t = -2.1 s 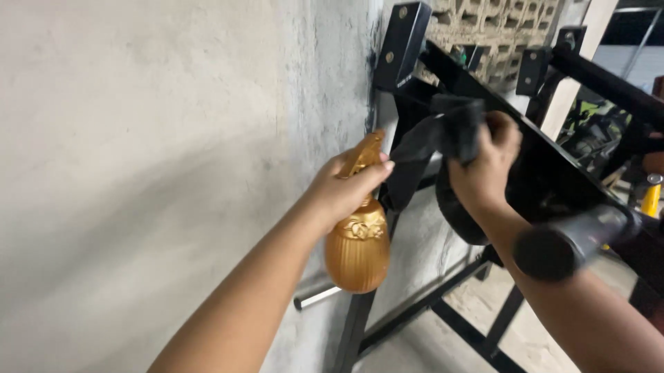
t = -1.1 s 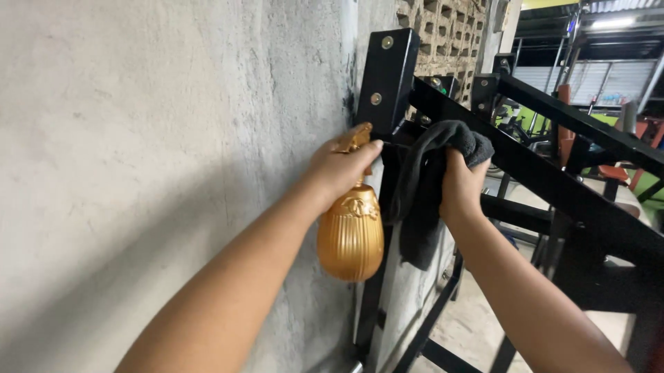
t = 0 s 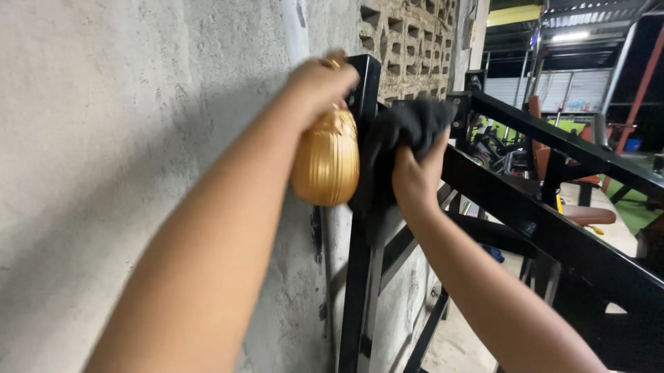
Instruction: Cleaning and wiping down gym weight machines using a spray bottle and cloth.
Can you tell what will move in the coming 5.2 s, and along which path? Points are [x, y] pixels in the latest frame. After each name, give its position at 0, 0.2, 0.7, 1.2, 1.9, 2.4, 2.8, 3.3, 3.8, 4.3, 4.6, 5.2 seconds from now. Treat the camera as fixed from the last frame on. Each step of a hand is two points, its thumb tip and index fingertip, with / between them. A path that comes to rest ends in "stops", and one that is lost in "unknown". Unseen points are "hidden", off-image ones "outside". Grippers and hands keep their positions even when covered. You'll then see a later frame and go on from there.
gold spray bottle: [327, 147] [280, 160] [239, 217] [228, 219] [244, 215] [244, 223] [265, 231] [278, 224] [320, 224] [316, 229] [312, 232] [311, 221]
dark grey cloth: [396, 145] [349, 78] [317, 136] [327, 133] [318, 102] [318, 115] [327, 74] [342, 176] [370, 169] [409, 194] [425, 192] [398, 91]
left hand: [349, 83]/[342, 83] [298, 86]/[296, 91] [261, 147]/[254, 127] [254, 147]/[251, 121] [253, 141]/[247, 115] [256, 150]/[260, 132] [275, 161]/[274, 142] [294, 163]/[292, 147] [337, 173]/[336, 145] [332, 175]/[332, 165] [332, 179]/[337, 151] [330, 156]/[331, 147]
right hand: [405, 149]/[435, 115] [353, 81]/[381, 38] [288, 178]/[285, 138] [286, 156]/[281, 123] [286, 128]/[267, 93] [318, 120]/[321, 94] [324, 67]/[340, 31] [317, 204]/[348, 175] [347, 161]/[362, 140] [424, 163]/[425, 159] [421, 171]/[421, 166] [390, 95]/[409, 46]

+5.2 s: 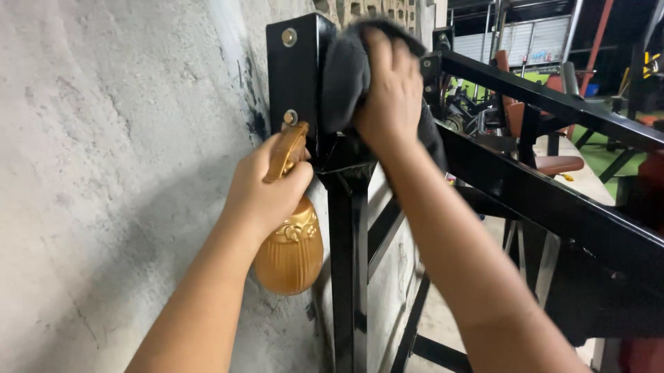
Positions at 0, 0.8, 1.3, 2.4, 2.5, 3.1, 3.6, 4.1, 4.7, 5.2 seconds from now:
gold spray bottle: [290, 234] [290, 207] [285, 196] [319, 204] [323, 204] [324, 202] [324, 205] [333, 205] [323, 225] [300, 275]
dark grey cloth: [368, 83] [420, 134] [357, 114] [355, 98] [352, 104] [355, 99] [376, 132] [369, 105] [370, 191] [352, 227]
left hand: [304, 162]/[304, 151] [311, 132]/[306, 123] [301, 139]/[305, 134] [316, 150]/[302, 152] [316, 148]/[300, 148] [318, 145]/[305, 144] [318, 151]/[305, 150] [329, 153]/[316, 153] [328, 169]/[323, 165] [314, 235]/[315, 225]
right hand: [360, 87]/[377, 34] [412, 111]/[434, 103] [313, 91]/[317, 76] [361, 121]/[369, 98] [351, 117]/[359, 87] [352, 103]/[353, 93] [375, 126]/[377, 116] [353, 116]/[353, 100] [342, 178]/[338, 168] [340, 240]/[353, 207]

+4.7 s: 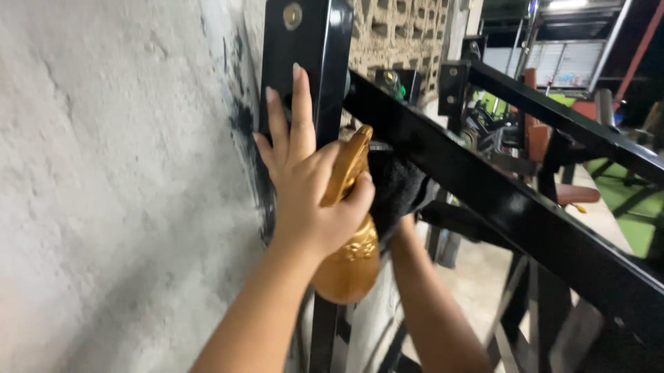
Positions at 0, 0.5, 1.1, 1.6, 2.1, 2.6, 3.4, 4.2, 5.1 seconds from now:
gold spray bottle: [351, 249] [319, 313] [324, 361] outside outside outside outside outside outside
dark grey cloth: [399, 186] [378, 233] [390, 226] [384, 321] [361, 270] [393, 237] outside outside [449, 266]
left hand: [362, 175]/[354, 168] [338, 260]/[339, 245] [339, 309]/[342, 290] [330, 334]/[332, 320] [322, 359]/[319, 350] outside/[310, 372] outside outside outside
right hand: [368, 169]/[363, 157] [362, 246]/[382, 210] [381, 215]/[403, 195] [409, 299]/[411, 287] [350, 277]/[349, 256] [400, 220]/[398, 206] outside outside [422, 282]/[479, 248]

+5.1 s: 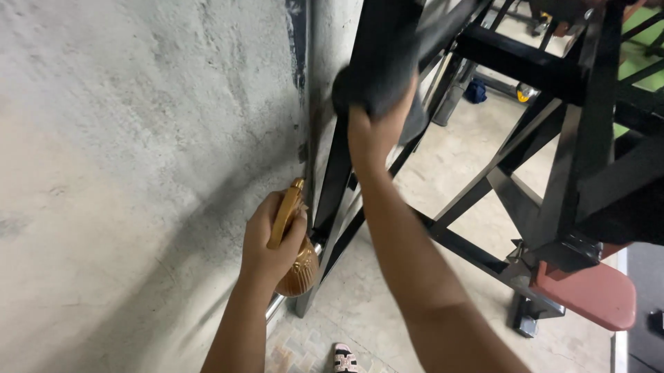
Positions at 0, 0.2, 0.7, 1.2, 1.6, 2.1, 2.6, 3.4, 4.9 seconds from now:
gold spray bottle: [296, 254] [290, 250] [278, 240] [294, 221] [282, 232] [256, 246] [250, 249] [234, 272] [198, 286]
dark grey cloth: [384, 88] [347, 173] [354, 170] [336, 202] [342, 192] [343, 187] [307, 219] [305, 217] [256, 241]
left hand: [302, 213]/[301, 203] [295, 212]/[291, 205] [288, 216]/[285, 210] [305, 209]/[301, 197] [292, 217]/[288, 205] [264, 225]/[263, 213] [257, 230]/[256, 220] [239, 254]/[234, 244] [204, 266]/[194, 256]
right hand: [358, 108]/[415, 63] [339, 184]/[364, 161] [367, 160]/[359, 154] [344, 189]/[332, 187] [339, 189]/[344, 180] [327, 203]/[327, 184] [299, 243]/[314, 219] [308, 222]/[323, 207] [239, 275]/[226, 254]

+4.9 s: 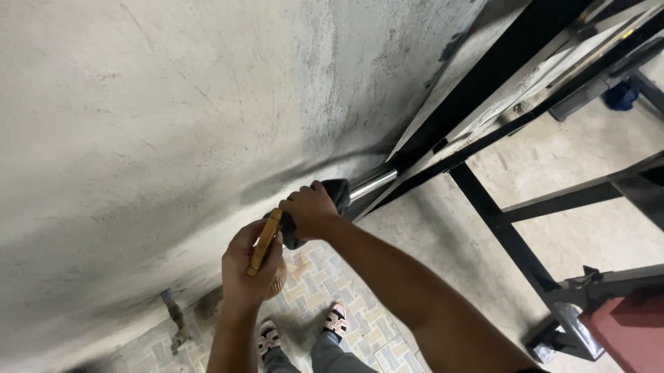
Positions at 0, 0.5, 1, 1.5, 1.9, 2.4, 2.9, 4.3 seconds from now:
gold spray bottle: [269, 257] [271, 252] [273, 242] [276, 255] [289, 262] [306, 279] [345, 276] [388, 245]
dark grey cloth: [322, 203] [365, 187] [328, 216] [392, 202] [331, 232] [352, 238] [427, 177] [438, 222]
left hand: [279, 237]/[270, 221] [283, 236]/[277, 221] [290, 230]/[284, 214] [294, 252]/[295, 235] [305, 247]/[302, 230] [321, 265]/[325, 249] [359, 271]/[356, 250] [401, 227]/[396, 218]
right hand: [297, 234]/[287, 206] [369, 210]/[369, 186] [314, 234]/[323, 209] [388, 207]/[414, 199] [350, 233]/[326, 212] [370, 240]/[362, 237] [419, 181]/[444, 176] [443, 232]/[450, 220]

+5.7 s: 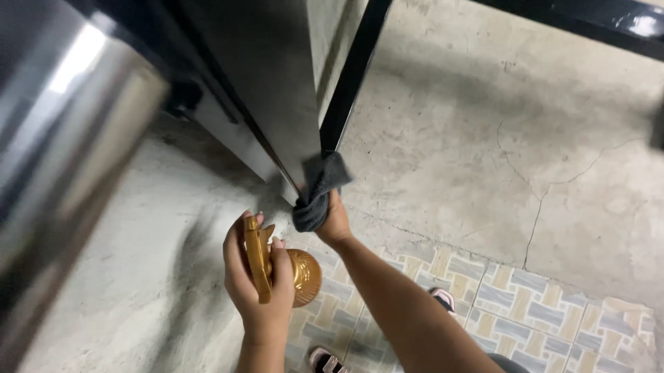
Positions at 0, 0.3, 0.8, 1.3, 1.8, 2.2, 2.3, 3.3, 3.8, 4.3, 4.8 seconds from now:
gold spray bottle: [285, 269] [285, 264] [281, 282] [300, 263] [317, 216] [318, 175] [326, 180] [329, 130] [321, 134] [325, 142] [315, 137]
dark grey cloth: [320, 189] [318, 162] [303, 129] [289, 183] [304, 112] [312, 120] [315, 131] [355, 92] [387, 56] [520, 97] [484, 93]
left hand: [277, 243]/[243, 215] [277, 236]/[249, 205] [268, 258]/[240, 225] [301, 240]/[288, 215] [322, 206]/[309, 180] [317, 174]/[309, 158] [326, 176]/[315, 161] [336, 116]/[318, 99] [314, 117]/[305, 99] [321, 129]/[316, 110] [308, 121]/[300, 105]
right hand: [299, 208]/[318, 179] [318, 168]/[330, 141] [271, 172]/[301, 129] [289, 217]/[305, 171] [317, 133]/[323, 94] [308, 176]/[285, 143] [315, 188]/[292, 161] [357, 115]/[343, 98] [400, 75]/[391, 59] [507, 100]/[521, 76] [467, 124]/[477, 93]

